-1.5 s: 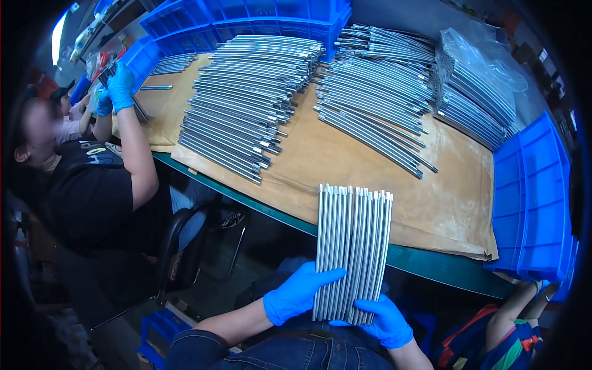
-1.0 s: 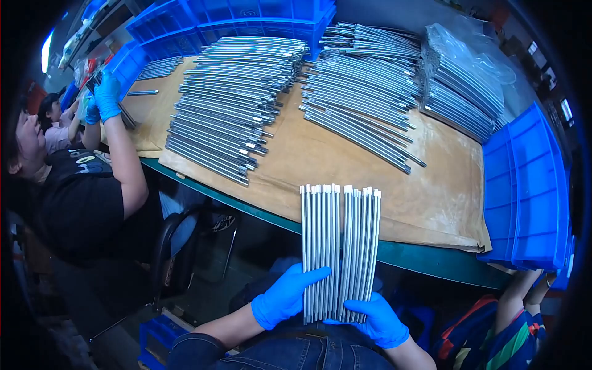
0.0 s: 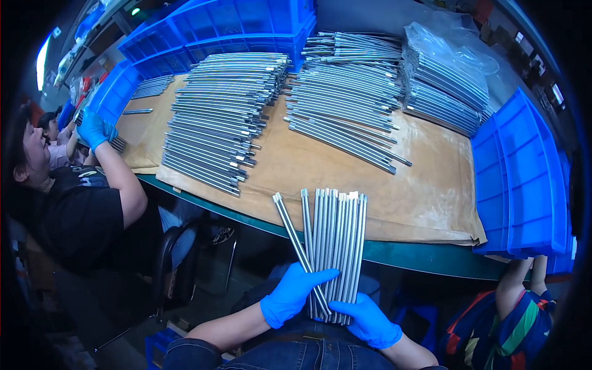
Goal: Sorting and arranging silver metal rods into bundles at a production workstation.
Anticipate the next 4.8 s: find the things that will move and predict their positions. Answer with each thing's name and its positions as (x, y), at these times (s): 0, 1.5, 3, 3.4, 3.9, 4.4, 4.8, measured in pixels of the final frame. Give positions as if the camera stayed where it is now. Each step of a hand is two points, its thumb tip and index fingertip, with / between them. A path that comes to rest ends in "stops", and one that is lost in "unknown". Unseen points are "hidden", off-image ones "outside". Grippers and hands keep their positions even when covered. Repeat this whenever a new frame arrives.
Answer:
right hand: (333, 304)/(325, 291) (351, 296)/(344, 284) (341, 305)/(332, 284) (343, 305)/(337, 284) (348, 307)/(340, 285) (346, 305)/(340, 285) (345, 300)/(342, 282)

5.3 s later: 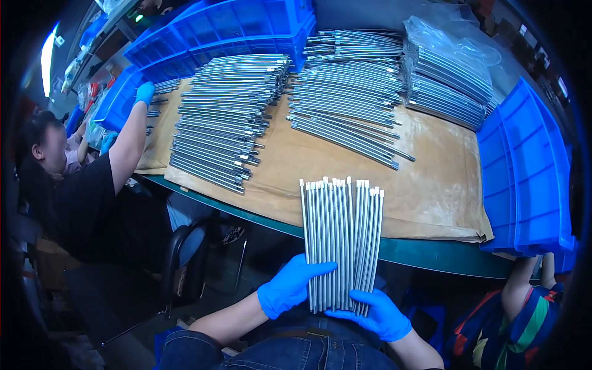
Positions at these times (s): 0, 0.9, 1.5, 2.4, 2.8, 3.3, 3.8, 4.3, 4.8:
left hand: (332, 266)/(337, 256) (327, 255)/(340, 251) (319, 266)/(331, 258) (329, 265)/(337, 255) (324, 264)/(337, 255) (333, 265)/(341, 254) (343, 267)/(346, 257) (350, 270)/(352, 257) (336, 269)/(341, 258)
right hand: (352, 296)/(339, 278) (342, 295)/(320, 281) (348, 297)/(329, 277) (348, 299)/(334, 277) (353, 299)/(345, 277) (353, 296)/(344, 278) (348, 295)/(339, 283) (353, 299)/(342, 288) (351, 299)/(344, 286)

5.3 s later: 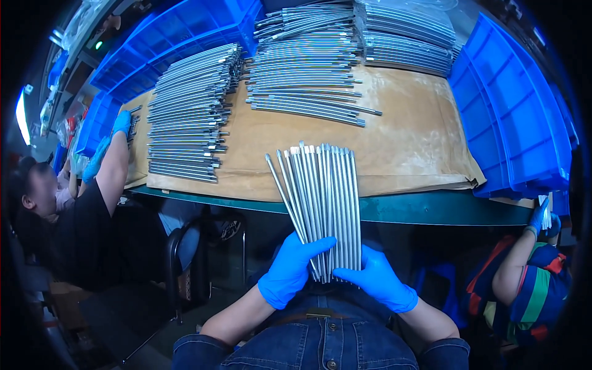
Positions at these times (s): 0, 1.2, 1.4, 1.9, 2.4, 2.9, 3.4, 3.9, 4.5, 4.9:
bundle of silver metal rods: (326, 215) (321, 215) (321, 215) (328, 217) (294, 228) (231, 105) (235, 107) (271, 118) (271, 127) (252, 133)
left hand: (331, 242)/(333, 227) (323, 239)/(327, 227) (327, 240)/(330, 229) (340, 241)/(351, 227) (299, 243)/(323, 239) (185, 137)/(240, 131) (224, 85)/(228, 60) (269, 101)/(275, 80) (269, 120)/(280, 93) (245, 128)/(255, 98)
right hand: (339, 271)/(336, 252) (332, 272)/(329, 247) (328, 272)/(328, 252) (334, 279)/(331, 265) (305, 218)/(275, 201) (239, 143)/(237, 129) (251, 146)/(247, 133) (280, 166)/(283, 157) (286, 171)/(275, 146) (278, 170)/(267, 148)

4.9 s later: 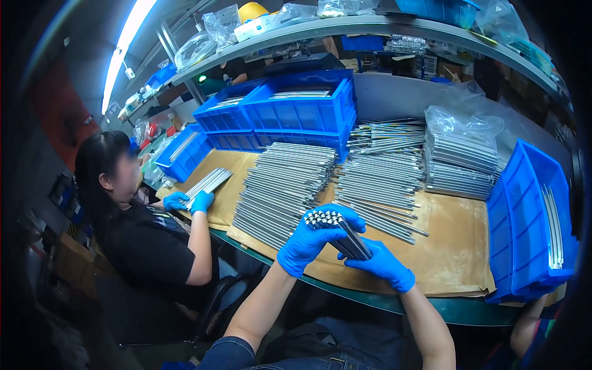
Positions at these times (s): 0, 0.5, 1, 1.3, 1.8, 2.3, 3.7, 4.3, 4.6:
bundle of silver metal rods: (340, 235) (335, 240) (331, 244) (332, 243) (341, 236) (341, 236) (340, 245) (345, 243) (350, 240)
left hand: (346, 237)/(353, 216) (338, 242)/(339, 223) (334, 250)/(337, 233) (332, 253)/(338, 235) (348, 248)/(363, 224) (350, 240)/(366, 206) (342, 248)/(356, 207) (352, 265)/(370, 207) (371, 262)/(381, 235)
right hand: (347, 264)/(342, 245) (346, 267)/(342, 247) (344, 267)/(341, 251) (344, 267)/(342, 250) (345, 258)/(347, 237) (345, 258)/(343, 243) (346, 259)/(346, 247) (349, 263)/(348, 245) (353, 260)/(354, 237)

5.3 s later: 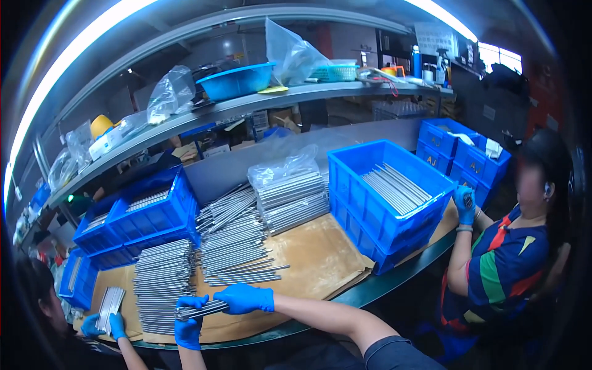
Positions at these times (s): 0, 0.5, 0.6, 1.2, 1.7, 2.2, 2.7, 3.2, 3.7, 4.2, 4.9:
bundle of silver metal rods: (204, 310) (309, 143) (336, 132) (397, 187) (397, 186) (407, 188) (405, 189) (405, 189) (405, 189) hidden hidden
left hand: (196, 321)/(193, 301) (228, 302)/(235, 295) (232, 304)/(240, 297) (233, 308)/(243, 304) (232, 309)/(239, 304) unknown
right hand: (224, 308)/(220, 303) (327, 162)/(326, 153) (346, 150)/(350, 142) (384, 192)/(389, 189) (388, 192)/(399, 195) (419, 185)/(424, 184) (410, 171)/(408, 169) (376, 170)/(378, 168) (364, 172)/(368, 169) (369, 178)/(367, 175) (250, 258)/(251, 250)

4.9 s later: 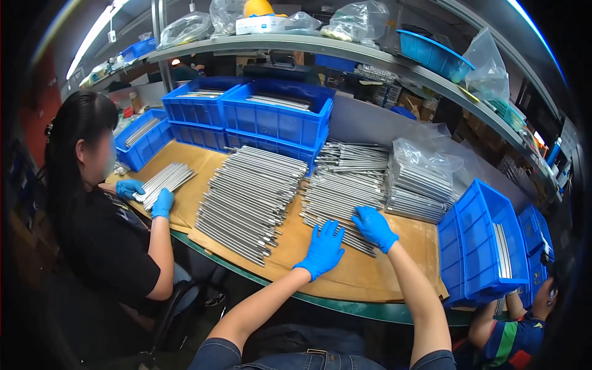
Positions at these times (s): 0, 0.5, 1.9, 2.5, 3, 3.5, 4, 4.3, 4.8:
bundle of silver metal rods: (344, 233) (337, 230) (330, 225) (330, 225) (315, 213) (340, 244) (336, 258) (326, 267) hidden
small bunch of silver metal rods: hidden hidden hidden hidden hidden (343, 204) (334, 205) (334, 211) (327, 215)
left hand: (343, 249)/(343, 229) (336, 247)/(331, 226) (338, 250)/(332, 249) (337, 247)/(333, 241) (333, 221)/(336, 204) (353, 257)/(358, 240) (350, 265)/(357, 249) (341, 273)/(348, 258) unknown
right hand: (353, 220)/(356, 213) (340, 219)/(349, 219) (351, 243)/(353, 230) (350, 236)/(353, 231) (329, 251)/(329, 241) (330, 254)/(322, 240) (349, 220)/(351, 212) (349, 226)/(350, 217) (345, 224)/(346, 221)

